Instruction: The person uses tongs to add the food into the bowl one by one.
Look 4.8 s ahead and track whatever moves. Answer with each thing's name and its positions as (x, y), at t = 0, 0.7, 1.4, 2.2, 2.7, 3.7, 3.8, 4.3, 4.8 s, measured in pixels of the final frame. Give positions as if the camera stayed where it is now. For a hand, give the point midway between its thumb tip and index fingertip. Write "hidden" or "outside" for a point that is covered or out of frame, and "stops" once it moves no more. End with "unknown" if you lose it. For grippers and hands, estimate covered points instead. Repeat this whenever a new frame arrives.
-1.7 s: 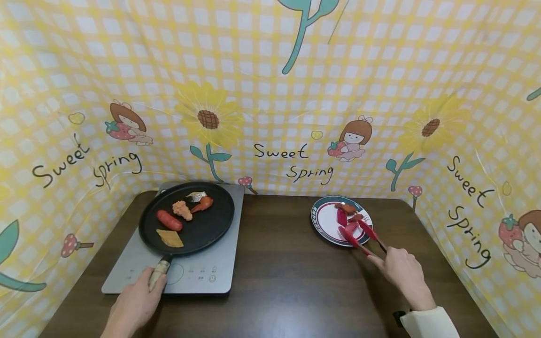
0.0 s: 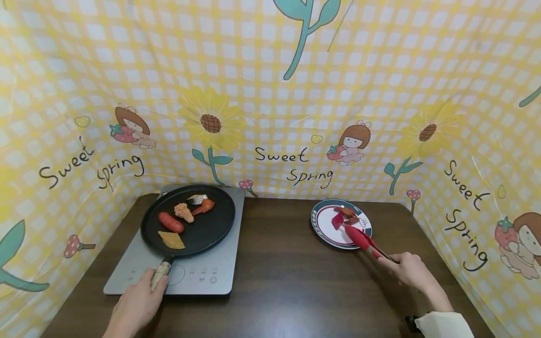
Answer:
red kitchen tongs: (369, 245) (368, 241) (357, 237) (347, 235) (337, 232) (318, 225) (315, 225) (299, 226) (282, 227)
pink and white octopus piece: (349, 228) (344, 221) hidden hidden hidden (292, 204) (289, 205) (273, 209) (255, 211)
right hand: (371, 263) (366, 254) (354, 253) (344, 250) (335, 250) (317, 243) (314, 243) (299, 243) (283, 242)

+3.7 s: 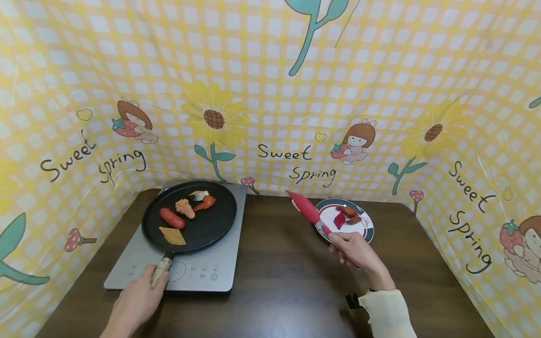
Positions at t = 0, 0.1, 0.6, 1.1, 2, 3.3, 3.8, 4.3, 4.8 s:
red kitchen tongs: (320, 224) (318, 224) (302, 224) (284, 225) (264, 222) (250, 218) (244, 214) (243, 212) (239, 209)
pink and white octopus piece: (294, 203) (292, 203) (275, 207) (257, 209) (236, 206) hidden hidden hidden hidden
right hand: (319, 242) (316, 242) (301, 241) (285, 240) (265, 236) (253, 234) (247, 229) (246, 226) (242, 221)

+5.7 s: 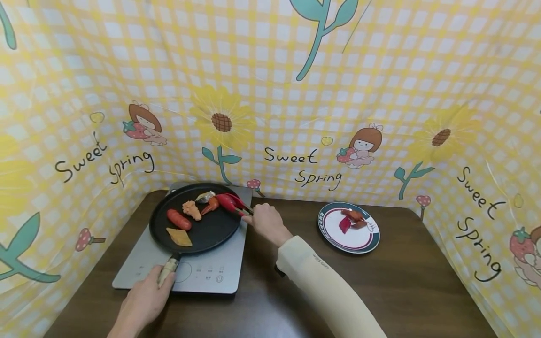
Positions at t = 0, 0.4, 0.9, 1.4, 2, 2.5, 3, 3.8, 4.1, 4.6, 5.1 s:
red kitchen tongs: (239, 208) (236, 207) (232, 208) (228, 208) (232, 207) (233, 207) (234, 206) (250, 202) (273, 207) (317, 217) (340, 229)
right hand: (241, 220) (238, 219) (234, 220) (230, 219) (234, 219) (236, 220) (237, 219) (255, 216) (274, 219) (314, 232) (339, 241)

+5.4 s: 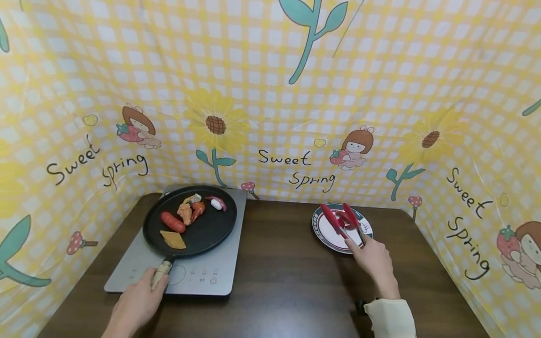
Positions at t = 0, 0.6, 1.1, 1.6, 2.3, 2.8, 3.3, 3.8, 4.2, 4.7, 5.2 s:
dark red meat slice: (341, 223) (341, 223) (341, 223) (341, 223) (335, 224) (335, 223) (333, 220) (331, 218) (329, 217) (329, 215) (325, 213)
right hand: (343, 237) (341, 247) (338, 248) (340, 251) (344, 245) (344, 252) (343, 248) (342, 246) stops

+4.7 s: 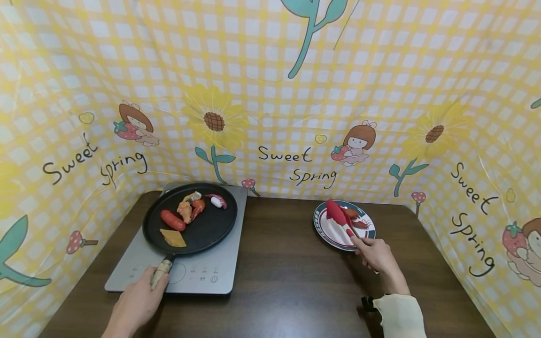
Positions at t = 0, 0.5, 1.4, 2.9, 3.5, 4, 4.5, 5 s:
red kitchen tongs: (347, 227) (344, 227) (333, 223) (284, 217) (265, 219) (253, 222) (241, 224) (238, 226)
dark red meat slice: (330, 213) (327, 212) (313, 208) (261, 203) (241, 209) (229, 214) (220, 218) (218, 218)
right hand: (342, 243) (339, 243) (328, 240) (281, 231) (265, 234) (254, 237) (245, 240) (242, 243)

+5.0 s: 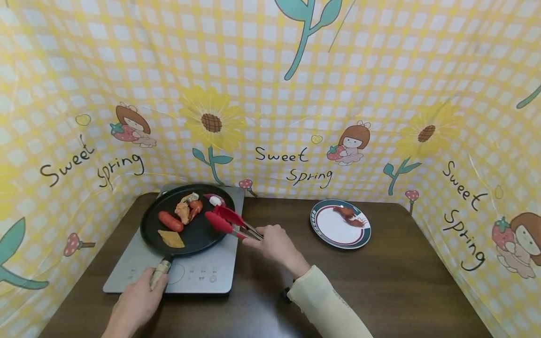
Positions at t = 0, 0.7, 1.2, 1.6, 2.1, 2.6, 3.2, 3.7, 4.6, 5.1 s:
red kitchen tongs: (236, 225) (226, 228) (222, 228) (217, 227) (214, 223) (211, 222) (208, 220) (206, 217) (208, 218) (212, 213)
dark red meat slice: (216, 218) (208, 220) (206, 218) (202, 217) (198, 214) (197, 213) (194, 211) (192, 209) (195, 210) (198, 209)
right hand: (241, 242) (234, 243) (230, 242) (225, 241) (221, 237) (218, 235) (215, 233) (212, 231) (216, 232) (220, 226)

